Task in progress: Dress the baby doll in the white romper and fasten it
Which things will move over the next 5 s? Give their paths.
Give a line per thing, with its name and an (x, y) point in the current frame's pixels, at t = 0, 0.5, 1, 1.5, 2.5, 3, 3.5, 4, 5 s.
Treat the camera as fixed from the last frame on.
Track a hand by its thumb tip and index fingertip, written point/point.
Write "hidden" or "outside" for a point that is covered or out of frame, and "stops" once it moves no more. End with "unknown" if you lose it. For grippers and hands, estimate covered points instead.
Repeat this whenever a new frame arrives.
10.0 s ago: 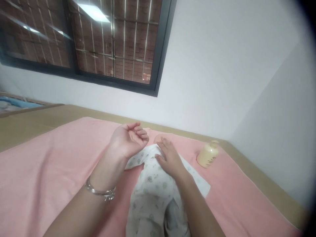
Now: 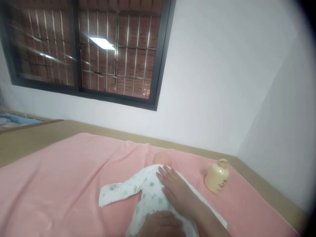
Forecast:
baby doll in white patterned romper: (157, 201) (157, 201) (157, 201) (157, 201) (157, 201) (148, 174) (153, 181) (156, 192) (166, 196)
right hand: (164, 189)/(155, 174) (160, 184)/(161, 167) (158, 187)/(158, 169) (156, 188)/(152, 173) (152, 198)/(143, 190) (156, 176)/(156, 170) (158, 172)/(161, 171) (164, 175)/(165, 183) (169, 175)/(169, 183)

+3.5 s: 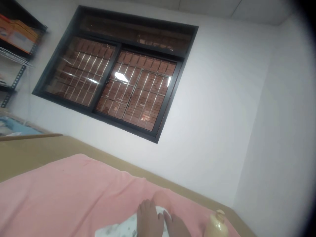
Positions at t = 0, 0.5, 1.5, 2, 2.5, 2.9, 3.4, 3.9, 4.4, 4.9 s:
baby doll in white patterned romper: (156, 229) outside outside outside outside outside outside outside outside outside
left hand: (156, 213)/(154, 205) (159, 204)/(154, 211) (168, 231)/(156, 214) (167, 229)/(160, 218) (166, 229)/(159, 217) (166, 216)/(156, 219) (167, 218)/(158, 219) (167, 216)/(158, 217) stops
right hand: (162, 217)/(163, 216) (168, 221)/(168, 234) (172, 224)/(171, 235) (173, 217)/(168, 226) (173, 218)/(170, 227) (172, 222)/(171, 233) (173, 223)/(172, 235) (172, 215)/(172, 225) stops

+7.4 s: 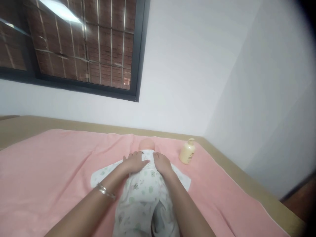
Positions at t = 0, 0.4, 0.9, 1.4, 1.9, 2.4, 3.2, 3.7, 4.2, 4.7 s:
left hand: (149, 159)/(142, 153) (146, 155)/(142, 155) (145, 153)/(141, 156) (148, 156)/(141, 156) (147, 155)/(141, 157) (147, 155)/(141, 157) (147, 155)/(141, 157) (146, 155)/(141, 156) (147, 159)/(143, 157) (145, 159)/(141, 157)
right hand: (155, 152)/(154, 158) (153, 153)/(153, 162) (151, 158)/(153, 163) (153, 156)/(154, 163) (152, 153)/(152, 159) (152, 153)/(153, 159) (152, 152)/(153, 158) (152, 157)/(152, 162) (155, 153)/(154, 159) (152, 157)/(153, 160)

